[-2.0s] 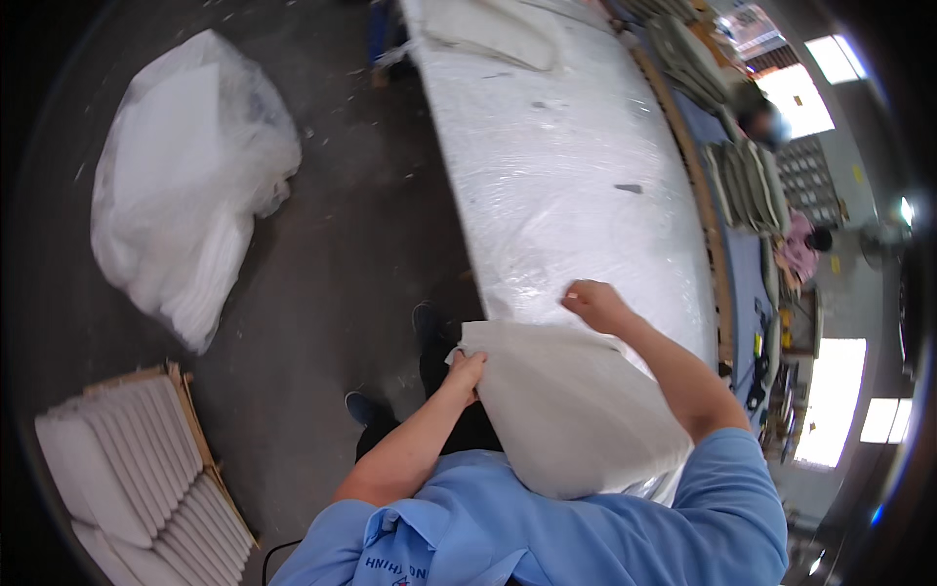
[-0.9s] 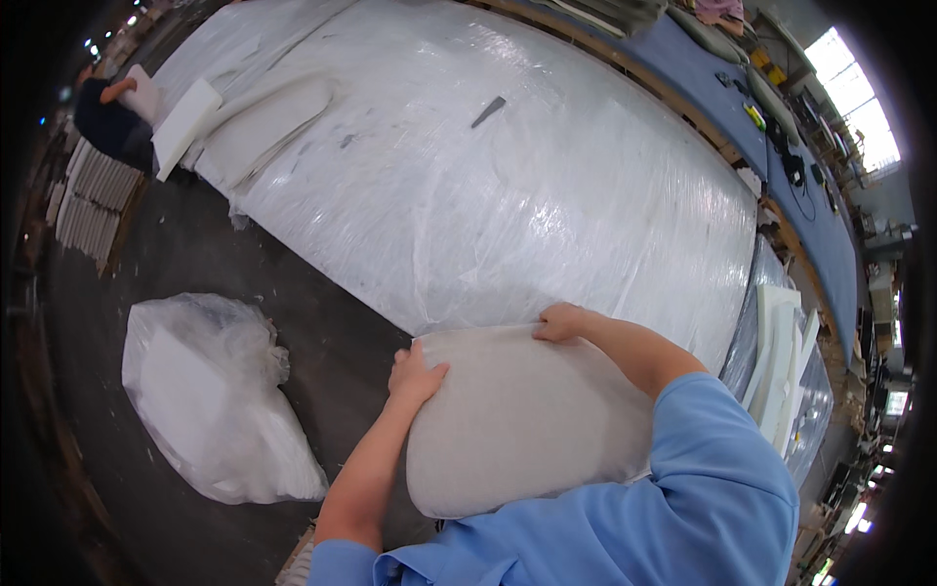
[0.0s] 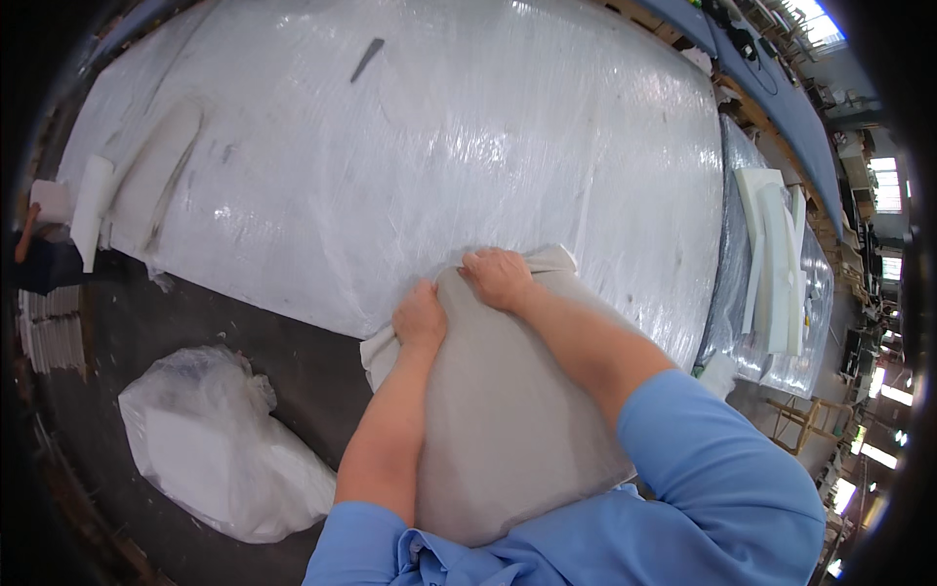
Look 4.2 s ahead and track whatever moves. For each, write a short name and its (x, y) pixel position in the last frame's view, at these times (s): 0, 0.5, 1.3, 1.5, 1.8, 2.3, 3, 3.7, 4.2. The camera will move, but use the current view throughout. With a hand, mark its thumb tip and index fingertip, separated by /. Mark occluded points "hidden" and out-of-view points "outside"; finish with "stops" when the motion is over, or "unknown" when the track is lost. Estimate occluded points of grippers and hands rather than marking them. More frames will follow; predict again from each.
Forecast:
beige fabric-covered cushion: (512, 403) (512, 400) (511, 387) (506, 381) (482, 406) (500, 366) (505, 347) (587, 385) (537, 377)
left hand: (434, 286)/(429, 293) (430, 299)/(418, 305) (391, 311)/(385, 317) (390, 362)/(378, 342) (392, 482)/(390, 438) (404, 389)/(386, 371) (381, 376)/(377, 373) (487, 482)/(475, 442) (420, 522)/(398, 493)
right hand: (462, 270)/(473, 269) (477, 281)/(487, 273) (517, 248)/(530, 246) (559, 256)/(551, 217) (672, 324)/(646, 302) (579, 299)/(570, 276) (676, 242)/(629, 257) (695, 323)/(667, 309) (656, 380)/(620, 250)

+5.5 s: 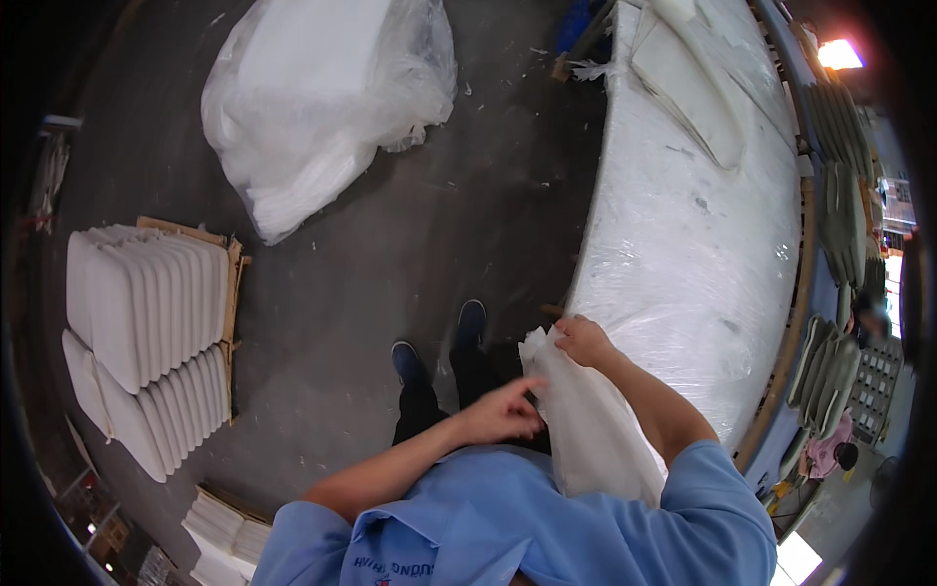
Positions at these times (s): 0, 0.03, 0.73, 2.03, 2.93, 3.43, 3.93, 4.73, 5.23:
beige fabric-covered cushion: (597, 428) (594, 424) (579, 428) (532, 461) (538, 463) (532, 459) (563, 457) (651, 458) (654, 432)
left hand: (536, 423)/(544, 382) (529, 409)/(533, 374) (508, 376)/(512, 366) (487, 331)/(489, 349) (548, 364)/(537, 347) (560, 338)/(543, 338) (539, 378)/(545, 371) (606, 451)/(644, 409) (607, 438)/(635, 392)
right hand: (559, 342)/(558, 323) (556, 341)/(557, 324) (540, 329)/(547, 333) (502, 335)/(512, 323) (584, 376)/(588, 372) (585, 368)/(588, 370) (624, 420)/(627, 406) (739, 455)/(711, 449) (723, 444)/(707, 421)

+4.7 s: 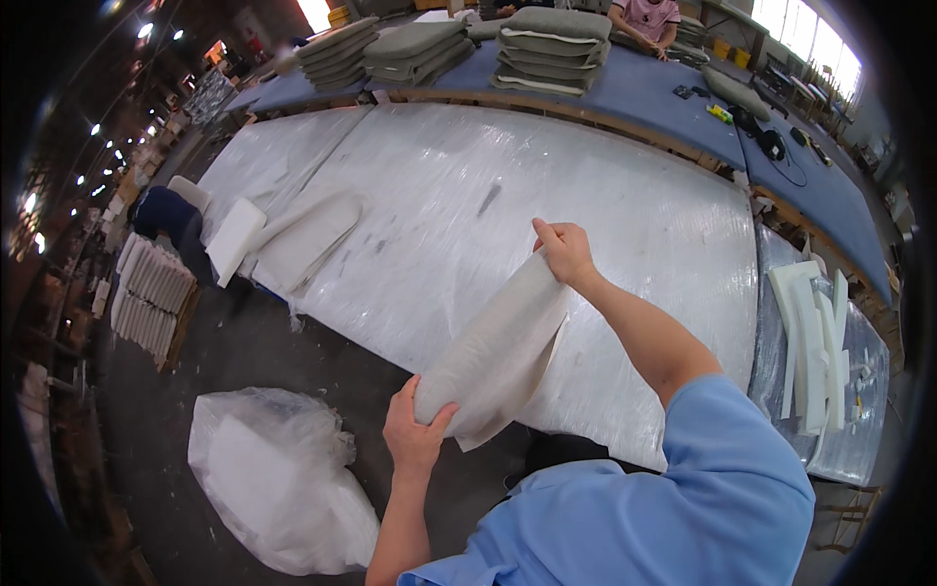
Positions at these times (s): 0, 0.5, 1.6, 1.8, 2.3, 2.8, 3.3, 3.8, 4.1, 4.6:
beige fabric-covered cushion: (495, 352) (491, 338) (545, 334) (551, 353) (571, 319) (570, 337) (560, 308) (512, 331) (532, 336) (531, 332)
left hand: (456, 406)/(417, 378) (440, 407)/(411, 381) (513, 339)/(526, 332) (520, 353)/(534, 351) (559, 252)/(562, 246) (590, 245)/(578, 230) (582, 398)/(528, 346) (423, 392)/(421, 383) (408, 360)/(442, 369) (422, 375)/(438, 371)
right hand: (534, 220)/(540, 250) (557, 221)/(539, 243) (570, 325)/(563, 309) (564, 347)/(554, 337) (609, 249)/(594, 233) (583, 267)/(561, 260) (578, 202)/(558, 211) (588, 217)/(578, 226) (632, 240)/(622, 256) (643, 251)/(626, 260)

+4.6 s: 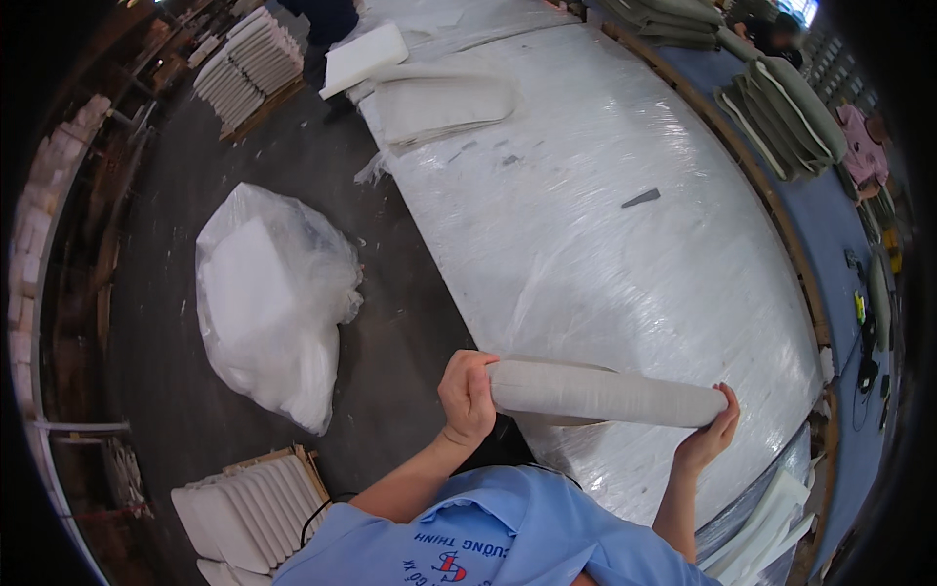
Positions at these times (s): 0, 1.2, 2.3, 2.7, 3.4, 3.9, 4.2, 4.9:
beige fabric-covered cushion: (603, 396) (575, 444) (552, 451) (549, 441) (548, 448) (549, 461) (546, 456) (543, 474)
left hand: (478, 362)/(494, 360) (528, 382)/(523, 372) (550, 371)/(542, 369) (544, 363)/(542, 362) (542, 372)/(532, 366) (513, 390)/(511, 388) (516, 384)/(510, 384) (513, 384)/(500, 383)
right hand: (738, 404)/(720, 392) (691, 453)/(692, 473) (615, 379)/(615, 370) (611, 359)/(613, 366) (613, 360)/(613, 361) (619, 392)/(620, 381) (619, 389)/(619, 384) (614, 388)/(616, 393)

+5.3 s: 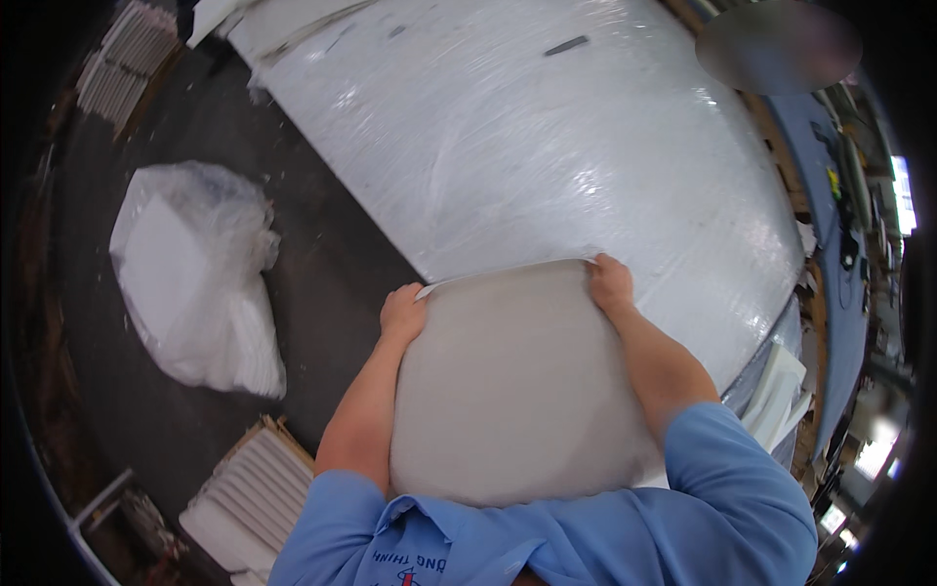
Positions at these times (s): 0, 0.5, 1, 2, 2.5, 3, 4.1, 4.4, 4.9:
beige fabric-covered cushion: (515, 387) (525, 370) (463, 402) (482, 373) (425, 402) (556, 381) (551, 330) (536, 356) (612, 383)
left hand: (428, 291)/(424, 293) (421, 283)/(414, 283) (399, 410)/(448, 389) (390, 365)/(417, 332) (422, 423)/(387, 370) (348, 290)/(372, 297) (312, 279)/(356, 276) (301, 366)/(329, 347) (508, 437)/(504, 340)
right hand: (590, 260)/(594, 263) (588, 254)/(595, 251) (438, 415)/(430, 384) (453, 338)/(455, 316) (519, 446)/(499, 394) (387, 363)/(418, 327) (689, 332)/(649, 319) (699, 315)/(674, 293) (659, 408)/(710, 345)

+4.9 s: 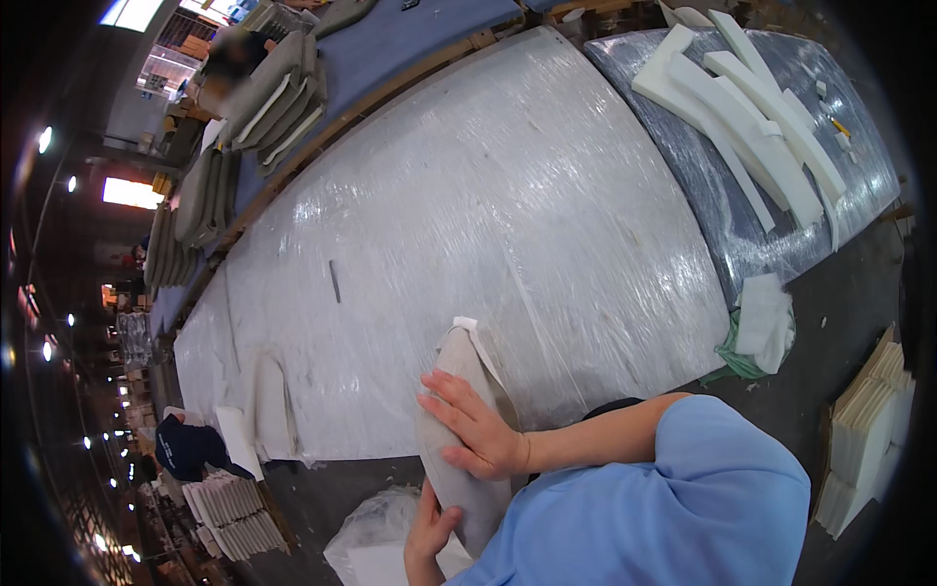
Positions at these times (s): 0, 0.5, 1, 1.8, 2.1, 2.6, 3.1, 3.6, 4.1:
beige fabric-covered cushion: (466, 439) (474, 401) (452, 377) (441, 402) (443, 394) (439, 400) (427, 412) (421, 394) (407, 384)
left hand: (460, 509)/(439, 466) (490, 438)/(459, 384) (432, 338)/(452, 303) (401, 291)/(421, 260) (374, 284)/(396, 255) (411, 270)/(417, 234) (357, 324)/(401, 305) (365, 353)/(392, 346) (342, 327)/(373, 313)
right hand: (443, 451)/(423, 394) (506, 393)/(501, 342) (475, 318)/(462, 283) (432, 332)/(437, 280) (440, 297)/(437, 267) (440, 325)/(438, 279) (408, 367)/(404, 323) (405, 296)/(409, 276) (403, 296)/(408, 270)

